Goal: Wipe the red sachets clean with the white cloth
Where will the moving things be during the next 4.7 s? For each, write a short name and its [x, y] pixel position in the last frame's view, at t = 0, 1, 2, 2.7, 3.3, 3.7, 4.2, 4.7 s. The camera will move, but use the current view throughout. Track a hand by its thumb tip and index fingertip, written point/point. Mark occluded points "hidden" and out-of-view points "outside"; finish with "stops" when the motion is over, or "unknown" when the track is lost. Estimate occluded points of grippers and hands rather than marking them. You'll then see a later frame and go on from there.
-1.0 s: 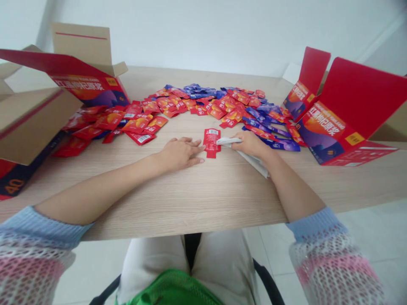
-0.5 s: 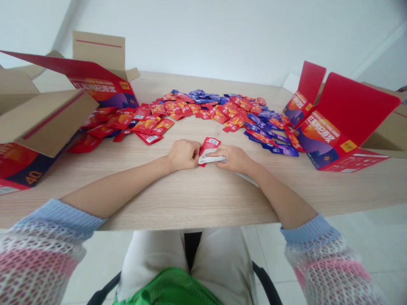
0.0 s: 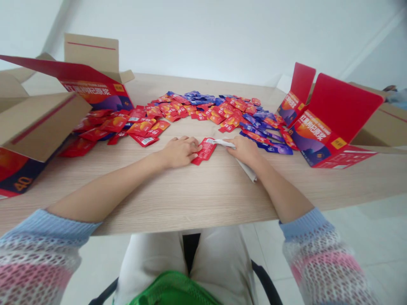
white cloth: [238, 158] [239, 164] [221, 154] [223, 148] [204, 163] [213, 156] [231, 145] [206, 156]
red sachet: [205, 150] [206, 156] [202, 159] [207, 158] [207, 154] stops
left hand: [197, 156]/[203, 153] [198, 162]/[206, 150] [193, 168]/[204, 151] [198, 172]/[205, 149] unknown
right hand: [227, 148]/[223, 141] [223, 150]/[222, 145] [223, 157]/[219, 152] [222, 151]/[220, 143] [206, 169]/[198, 162] [210, 161]/[210, 158] [224, 144]/[224, 142] [208, 159]/[204, 151]

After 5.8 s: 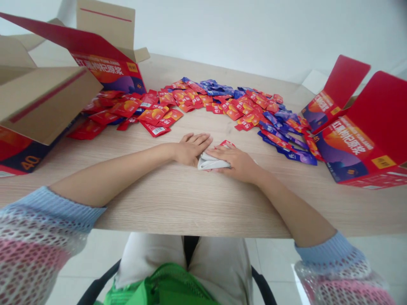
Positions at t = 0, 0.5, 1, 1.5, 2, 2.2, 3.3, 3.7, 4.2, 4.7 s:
white cloth: [213, 162] [236, 145] [244, 155] [254, 147] [245, 139] [248, 154] [259, 154] [256, 156] [265, 154] [251, 158]
red sachet: [222, 150] [220, 155] [221, 155] [221, 155] [225, 153] [225, 153] [225, 157] [214, 158] [233, 149] [228, 147]
left hand: [203, 167]/[212, 140] [210, 170]/[212, 139] [210, 169]/[211, 140] [210, 164]/[212, 139] [211, 163]/[212, 140] [209, 162]/[211, 140] [213, 160]/[213, 140] [213, 161]/[218, 147] [212, 162]/[209, 154] [215, 166]/[219, 141]
right hand: [215, 169]/[205, 153] [234, 147]/[231, 136] [213, 169]/[207, 155] [229, 151]/[226, 141] [241, 142]/[243, 126] [217, 164]/[209, 151] [230, 150]/[226, 142] [217, 173]/[215, 148] [234, 156]/[243, 139] [225, 182]/[217, 153]

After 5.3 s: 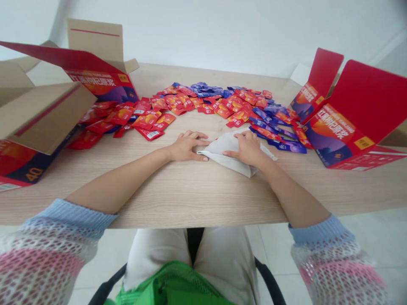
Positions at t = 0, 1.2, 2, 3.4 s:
white cloth: [230, 152] [231, 150] [238, 139] [231, 152]
red sachet: hidden [205, 138] [184, 123] hidden
left hand: [207, 162]/[213, 145] [207, 149]/[205, 138] [179, 118]/[172, 112] [174, 139]/[179, 139]
right hand: [223, 153]/[235, 136] [234, 136]/[234, 137] [235, 132]/[244, 137] [244, 135]/[260, 121]

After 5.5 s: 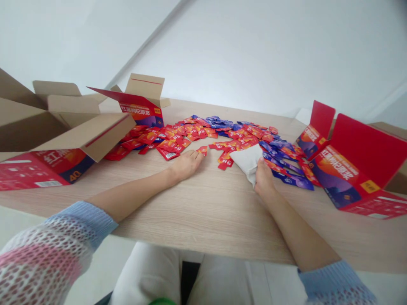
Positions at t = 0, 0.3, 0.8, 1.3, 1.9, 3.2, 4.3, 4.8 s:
white cloth: [248, 160] [256, 160] [255, 158] [246, 176] [244, 155] [251, 179] [250, 181] [249, 169]
red sachet: [202, 151] [230, 188] [210, 143] [206, 179] [204, 172] [214, 177] [213, 179] [214, 173]
left hand: [200, 161]/[202, 159] [220, 202]/[221, 203] [210, 152]/[211, 154] [192, 185]/[200, 186] [205, 190]/[206, 192] [207, 180]/[210, 180] [210, 181]/[210, 179] [207, 166]/[208, 173]
right hand: [262, 157]/[255, 158] [274, 157]/[264, 157] [272, 154]/[260, 154] [225, 178]/[223, 169] [225, 156]/[224, 150] [218, 181]/[217, 170] [217, 180]/[212, 171] [223, 164]/[222, 158]

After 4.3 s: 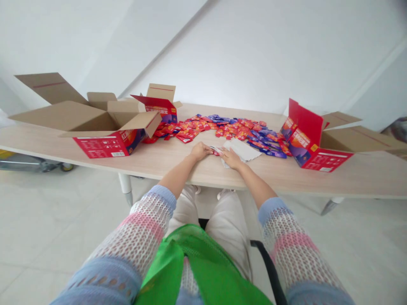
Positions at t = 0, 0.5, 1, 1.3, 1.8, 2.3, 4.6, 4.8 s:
white cloth: [240, 151] [240, 146] [232, 146] [241, 148] [234, 146] [239, 148] [235, 149] [235, 149]
left hand: [213, 152]/[214, 152] [211, 143]/[212, 149] [213, 153]/[212, 153] [213, 152]/[213, 152] [215, 151]/[213, 152] [214, 151]/[214, 151] [210, 153]/[214, 141] [209, 153]/[209, 134]
right hand: [218, 152]/[215, 148] [222, 143]/[221, 140] [217, 148]/[214, 145] [228, 145]/[226, 141] [216, 148]/[213, 147] [226, 144]/[228, 150] [224, 143]/[221, 142] [215, 152]/[212, 147]

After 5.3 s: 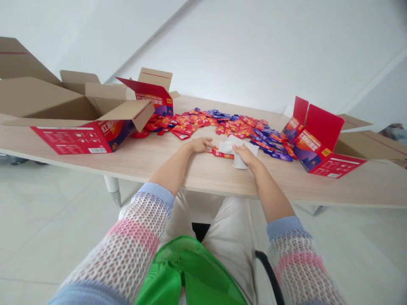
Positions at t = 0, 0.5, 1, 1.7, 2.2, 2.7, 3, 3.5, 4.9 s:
white cloth: [237, 150] [241, 149] [238, 152] [241, 153] [246, 153] [241, 153] [242, 153] [251, 155] [247, 155]
red sachet: [222, 153] [224, 153] [219, 151] [219, 152] [224, 152] [211, 148] [217, 150] [223, 149] [217, 150]
right hand: [231, 145]/[229, 152] [234, 142]/[230, 146] [237, 141]/[240, 153] [229, 144]/[223, 143] [240, 142]/[240, 152] [221, 151]/[216, 146] [222, 151]/[218, 146] [235, 142]/[229, 151] [225, 150]/[221, 146]

